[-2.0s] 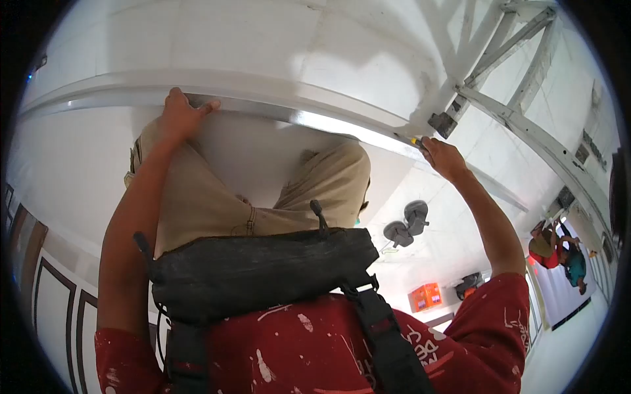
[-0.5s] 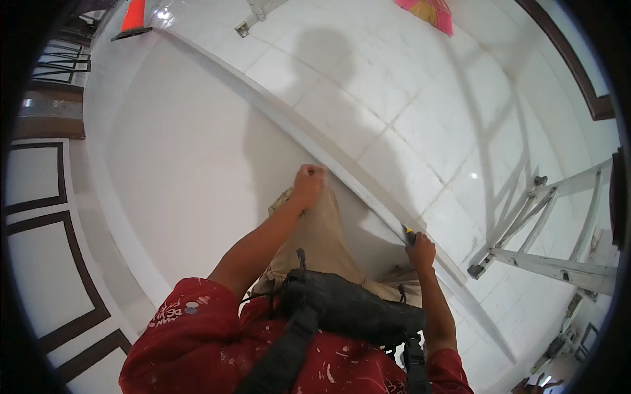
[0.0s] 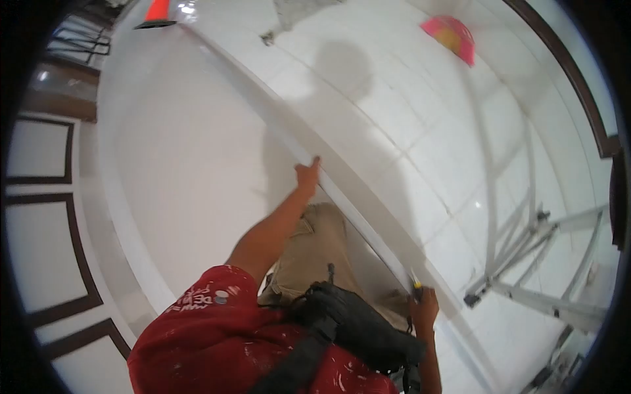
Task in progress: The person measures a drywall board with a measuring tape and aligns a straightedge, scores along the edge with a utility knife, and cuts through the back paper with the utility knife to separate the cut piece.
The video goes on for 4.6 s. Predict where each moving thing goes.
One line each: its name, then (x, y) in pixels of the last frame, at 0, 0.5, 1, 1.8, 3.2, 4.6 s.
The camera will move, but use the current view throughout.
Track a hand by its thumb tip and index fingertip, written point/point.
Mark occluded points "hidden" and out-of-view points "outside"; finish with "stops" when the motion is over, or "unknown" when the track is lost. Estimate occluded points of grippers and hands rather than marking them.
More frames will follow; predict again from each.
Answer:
long aluminum straightedge: (340, 199) (357, 170) (402, 209) (388, 185) (354, 114) (572, 320)
yellow and black utility knife: (417, 291) (436, 280) (420, 238) (409, 211) (430, 184) outside
left hand: (319, 154)/(308, 164) (355, 145)/(335, 146) (319, 120)/(318, 124) (277, 211)/(264, 192) unknown
right hand: (412, 297)/(422, 290) (426, 288)/(436, 280) (417, 247)/(423, 240) (411, 222)/(415, 217) (423, 192)/(434, 186) outside

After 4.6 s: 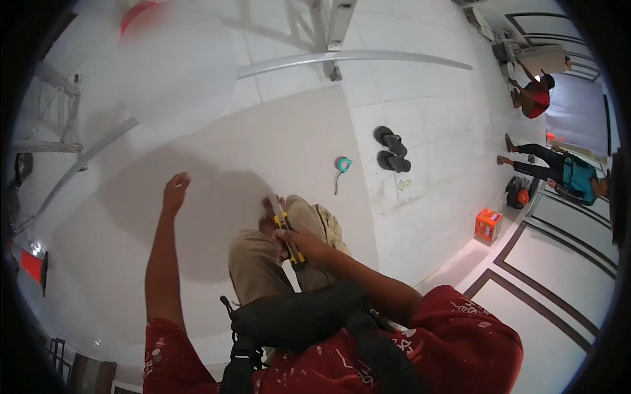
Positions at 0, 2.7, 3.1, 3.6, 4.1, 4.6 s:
yellow and black utility knife: (287, 234) hidden (447, 12) (467, 61) (326, 74) (300, 78)
large drywall board: (212, 207) (212, 207) (212, 207) (212, 207) (212, 207) (280, 195)
right hand: (282, 233)/(282, 245) (458, 42)/(454, 43) (451, 24)/(451, 25) (463, 73)/(462, 68) (319, 82)/(323, 78) (300, 84)/(293, 74)

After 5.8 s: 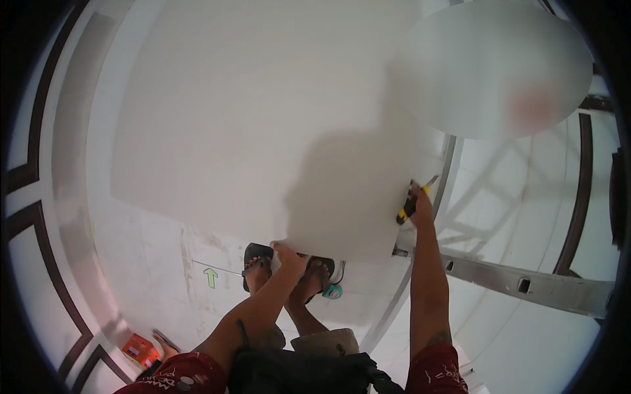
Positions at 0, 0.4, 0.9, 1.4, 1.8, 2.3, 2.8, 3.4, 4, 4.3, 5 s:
yellow and black utility knife: (411, 205) (431, 188) (454, 213) (471, 153) (527, 154) hidden hidden hidden hidden hidden hidden
large drywall board: (276, 103) (272, 90) (214, 28) (165, 15) outside hidden hidden hidden hidden hidden hidden
left hand: (272, 240)/(291, 233) (264, 250)/(285, 246) (199, 300)/(229, 298) (174, 312)/(219, 309) (168, 314)/(205, 308) (196, 391)/(165, 349) outside/(187, 376) (113, 344)/(127, 343) unknown
right hand: (413, 183)/(409, 183) (424, 165)/(421, 170) (449, 180)/(446, 183) (468, 114)/(462, 120) (520, 94)/(507, 94) unknown

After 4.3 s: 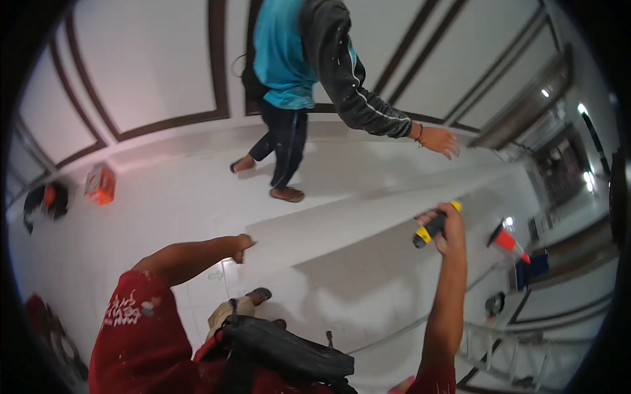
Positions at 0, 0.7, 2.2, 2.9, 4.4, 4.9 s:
yellow and black utility knife: (434, 226) (439, 185) (410, 113) (442, 117) (466, 99) (459, 87)
large drywall board: (370, 219) (390, 179) (430, 106) (429, 115) (454, 103) (451, 108)
left hand: (256, 253)/(253, 254) (250, 221)/(245, 227) (440, 98)/(447, 88) (378, 118)/(373, 108) (405, 95)/(407, 83) (386, 69)/(389, 58)
right hand: (440, 202)/(435, 205) (434, 166)/(430, 171) (392, 113)/(405, 113) (434, 115)/(441, 103) (462, 101)/(466, 101) (458, 89)/(460, 90)

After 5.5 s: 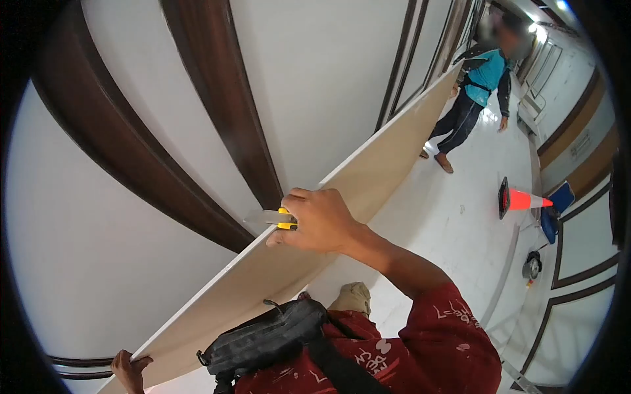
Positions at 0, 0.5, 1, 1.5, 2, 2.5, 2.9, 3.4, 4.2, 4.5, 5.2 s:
yellow and black utility knife: (284, 219) (268, 198) (245, 182) (239, 177) (239, 176) (352, 192) (425, 218) (445, 147) (439, 88) stops
large drywall board: (296, 258) (294, 234) (286, 221) (281, 219) (279, 216) (284, 200) (355, 164) (392, 130) (398, 106) (409, 106) (412, 119)
left hand: (147, 362)/(129, 363) (161, 346)/(148, 341) (144, 318)/(134, 314) (138, 312)/(128, 310) (134, 307)/(127, 299) (146, 286)/(140, 282) (240, 198)/(237, 192) (355, 96)/(352, 82) (373, 92)/(364, 88) (393, 92)/(385, 90) (402, 112)/(394, 109)
right hand: (274, 247)/(291, 216) (263, 220)/(275, 194) (245, 195)/(248, 176) (239, 191)/(242, 170) (238, 184)/(238, 169) (339, 184)/(340, 184) (428, 204)/(421, 209) (447, 139)/(440, 137) (441, 82)/(434, 84) stops

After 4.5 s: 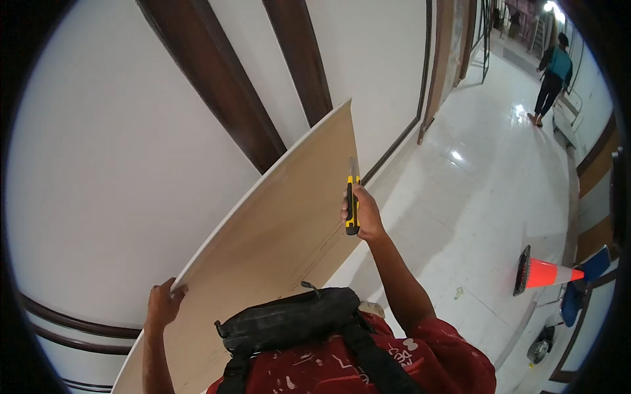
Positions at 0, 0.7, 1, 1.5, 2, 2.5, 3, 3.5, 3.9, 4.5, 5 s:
yellow and black utility knife: (352, 204) (355, 200) (355, 198) (358, 199) (358, 194) (359, 194) (351, 188) (356, 183) (356, 182) (356, 185) (343, 208)
large drywall board: (256, 271) (274, 282) (272, 283) (278, 288) (276, 282) (281, 285) (289, 280) (287, 282) (289, 279) (289, 284) (287, 278)
left hand: (184, 291)/(179, 285) (207, 313)/(198, 308) (209, 313)/(201, 307) (214, 317)/(206, 312) (213, 313)/(203, 305) (214, 319)/(204, 312) (229, 313)/(225, 305) (221, 314)/(219, 303) (223, 311)/(220, 300) (223, 313)/(220, 302) (223, 306)/(219, 295)
right hand: (358, 184)/(346, 196) (362, 182)/(352, 190) (362, 180)/(352, 190) (365, 182)/(356, 189) (365, 179)/(355, 189) (365, 182)/(355, 185) (359, 172)/(353, 173) (364, 163)/(360, 163) (361, 164)/(357, 165) (358, 162)/(355, 165) (348, 185)/(345, 189)

